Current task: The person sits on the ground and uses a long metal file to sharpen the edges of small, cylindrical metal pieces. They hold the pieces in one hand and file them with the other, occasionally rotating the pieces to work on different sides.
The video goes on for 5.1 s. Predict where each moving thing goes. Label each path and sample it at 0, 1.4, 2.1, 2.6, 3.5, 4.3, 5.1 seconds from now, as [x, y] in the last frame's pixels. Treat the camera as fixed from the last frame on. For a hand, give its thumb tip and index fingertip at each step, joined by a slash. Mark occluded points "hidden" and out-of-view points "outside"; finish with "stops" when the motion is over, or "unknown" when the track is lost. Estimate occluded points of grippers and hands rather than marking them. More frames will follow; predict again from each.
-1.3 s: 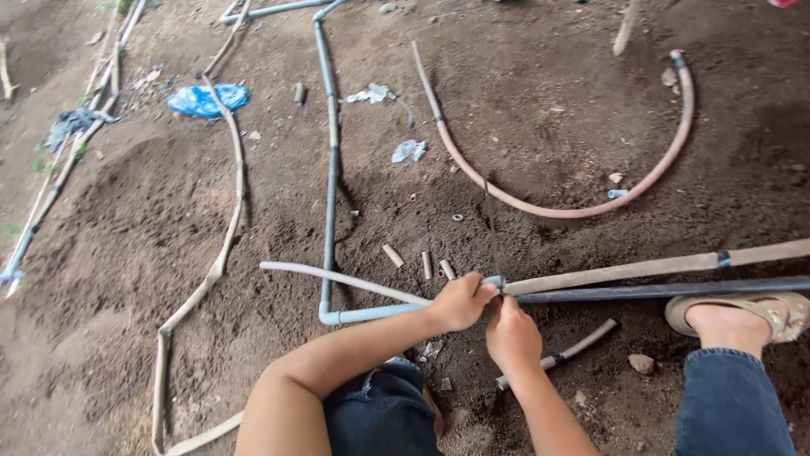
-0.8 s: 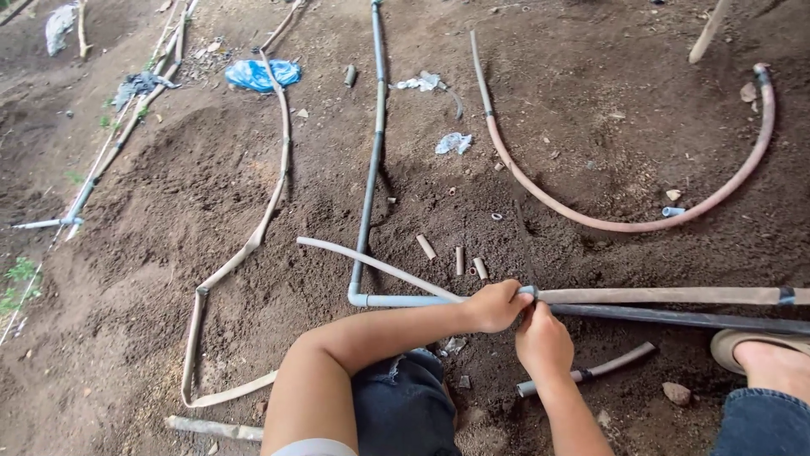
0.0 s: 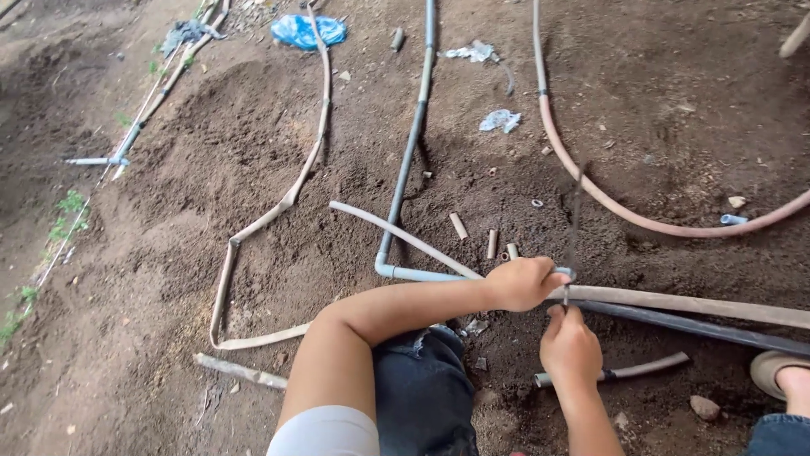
long hacksaw blade with black taped grip: [573, 241] [565, 250] [570, 248] [570, 257] [575, 257] [586, 240] [589, 241]
short gray pipe piece: [559, 274] [551, 288] [555, 295] [557, 302] [560, 301] [567, 293] [563, 294]
left hand: [567, 276]/[544, 286] [567, 290]/[556, 294] [567, 298]/[560, 304] [560, 309]/[574, 301] [562, 304]/[556, 309] [572, 299]/[560, 308] [569, 298]/[547, 305]
right hand: [557, 312]/[559, 321] [557, 329]/[553, 333] [559, 329]/[552, 332] [560, 334]/[557, 333] [563, 334]/[553, 330] [572, 311]/[573, 326] [565, 312]/[560, 325]

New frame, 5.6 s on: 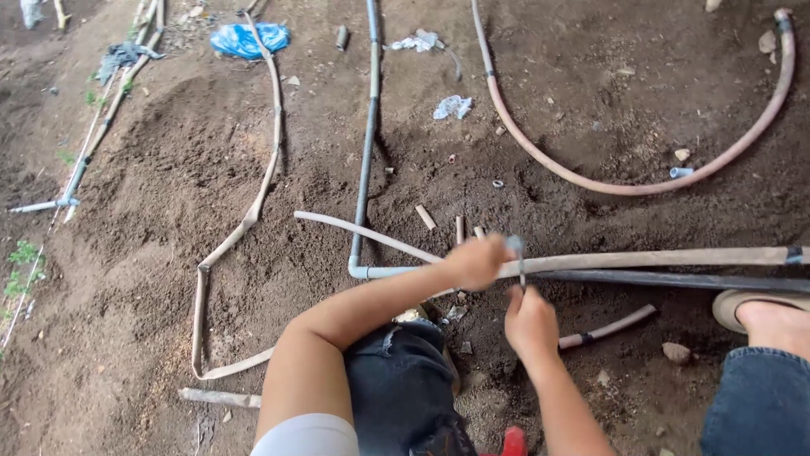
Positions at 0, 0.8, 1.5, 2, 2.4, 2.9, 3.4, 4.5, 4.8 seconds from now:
long hacksaw blade with black taped grip: [521, 260] [511, 263] [503, 269] [518, 244] [515, 251] [515, 266] [519, 257] [520, 260] [527, 260]
short gray pipe piece: [510, 246] [498, 238] [480, 213] [510, 244] [507, 245] [489, 225] [508, 256] [509, 258] [517, 260]
left hand: [507, 256]/[500, 264] [509, 247]/[492, 251] [483, 220]/[475, 231] [513, 251]/[501, 259] [505, 245]/[500, 261] [492, 235]/[493, 249] [512, 264]/[502, 275] [512, 263]/[503, 275] [520, 261]/[513, 270]
right hand: [514, 294]/[507, 304] [512, 295]/[509, 309] [505, 308]/[496, 317] [519, 262]/[512, 271] [516, 264]/[510, 272] [515, 284]/[514, 291] [516, 273]/[515, 282] [519, 278]/[520, 277] [525, 281]/[525, 283]

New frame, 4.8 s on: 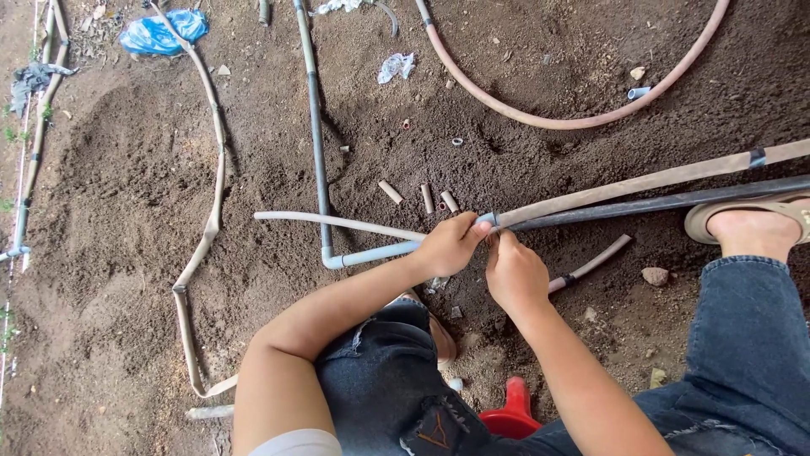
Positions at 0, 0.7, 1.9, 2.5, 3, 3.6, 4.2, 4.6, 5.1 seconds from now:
long hacksaw blade with black taped grip: [495, 219] [498, 215] [494, 231] [491, 232] [486, 246] [485, 219] [480, 215] [489, 220] [495, 223]
short gray pipe piece: [483, 222] [486, 208] [481, 229] [468, 201] [445, 183] [477, 217] [475, 221] [480, 217] [487, 224]
left hand: [486, 223]/[482, 232] [490, 212]/[481, 227] [485, 231]/[476, 234] [477, 204]/[466, 217] [458, 189]/[447, 207] [483, 220]/[466, 238] [478, 223]/[465, 243] [488, 220]/[469, 235] [492, 230]/[473, 243]
right hand: [496, 241]/[497, 242] [496, 232]/[503, 243] [491, 257]/[495, 268] [490, 257]/[495, 268] [486, 268]/[490, 275] [493, 252]/[497, 254] [490, 256]/[496, 255] [497, 252]/[501, 253] [498, 251]/[500, 257]

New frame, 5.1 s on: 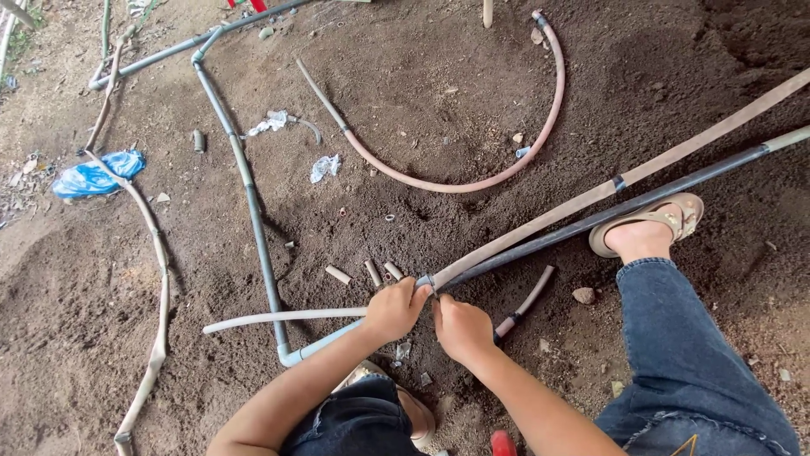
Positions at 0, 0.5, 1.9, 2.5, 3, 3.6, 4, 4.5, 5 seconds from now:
long hacksaw blade with black taped grip: [429, 280] [423, 291] [427, 294] [411, 293] [414, 306] [431, 276] [426, 255] [452, 313] [453, 311]
short gray pipe piece: [421, 282] [408, 277] [412, 279] [350, 237] [354, 252] [426, 286] [430, 285] [393, 251] [391, 253]
left hand: [426, 287]/[415, 303] [415, 283]/[410, 295] [415, 280]/[407, 302] [354, 241]/[353, 261] [360, 256]/[359, 278] [433, 287]/[417, 300] [439, 290]/[423, 300] [398, 253]/[387, 271] [397, 262]/[399, 258]
right hand: [437, 304]/[443, 310] [429, 309]/[434, 318] [436, 323]/[442, 342] [428, 326]/[435, 344] [437, 350]/[442, 365] [437, 306]/[443, 322] [441, 306]/[446, 316] [479, 359]/[483, 372] [477, 364]/[477, 365]

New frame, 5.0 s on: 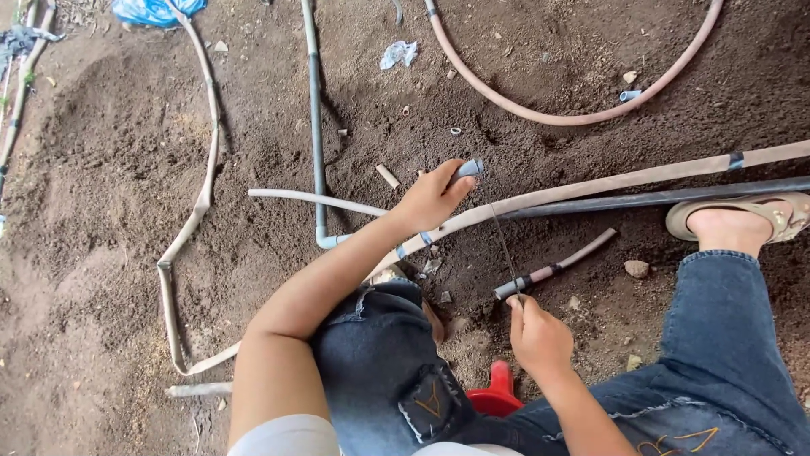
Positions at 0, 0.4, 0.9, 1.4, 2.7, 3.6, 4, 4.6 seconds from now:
long hacksaw blade with black taped grip: [505, 247] [567, 187] [605, 136] [618, 149] [609, 152] [605, 141] [613, 144] [606, 154]
short gray pipe piece: [467, 170] [482, 185] [531, 231] [526, 237] [534, 245] [522, 249] [526, 244] [523, 240]
left hand: [472, 181]/[472, 178] [479, 199]/[478, 178] [522, 231]/[535, 210] [530, 251]/[533, 214] [533, 256]/[540, 239] [531, 244]/[532, 241] [527, 231]/[522, 233] [538, 259]/[538, 236]
right hand: [515, 304]/[511, 304] [541, 289]/[521, 291] [535, 243]/[531, 234] [534, 250]/[543, 227] [532, 257]/[536, 234] [528, 260]/[529, 248] [540, 253]/[535, 244] [541, 250]/[533, 253]

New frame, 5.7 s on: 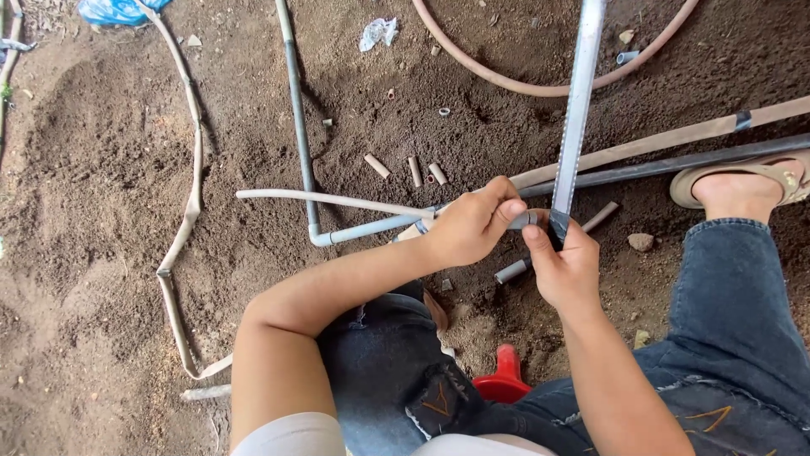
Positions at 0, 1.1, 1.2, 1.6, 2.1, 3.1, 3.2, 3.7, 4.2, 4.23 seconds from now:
long hacksaw blade with black taped grip: [577, 111] [574, 116] [589, 117] [507, 148] [496, 154] [480, 226] [492, 181] [496, 142] [495, 168] [489, 156]
short gray pipe piece: [520, 219] [516, 210] [507, 199] [490, 179] [491, 183] [449, 167] [486, 200] [492, 195] stops
left hand: [520, 203]/[516, 206] [514, 185]/[513, 208] [502, 173]/[506, 196] [476, 153]/[486, 174] [480, 161]/[489, 180] [447, 160]/[454, 173] [479, 182]/[482, 195] [487, 176]/[487, 196] [499, 196]/[485, 205] [499, 195]/[485, 205]
right hand: [531, 222]/[529, 215] [544, 216]/[528, 217] [559, 225]/[531, 219] [515, 260]/[504, 254] [507, 251]/[499, 255] [473, 275]/[482, 281] [482, 241]/[481, 250] [495, 229]/[501, 238] [504, 227]/[510, 230] [505, 225]/[511, 228]

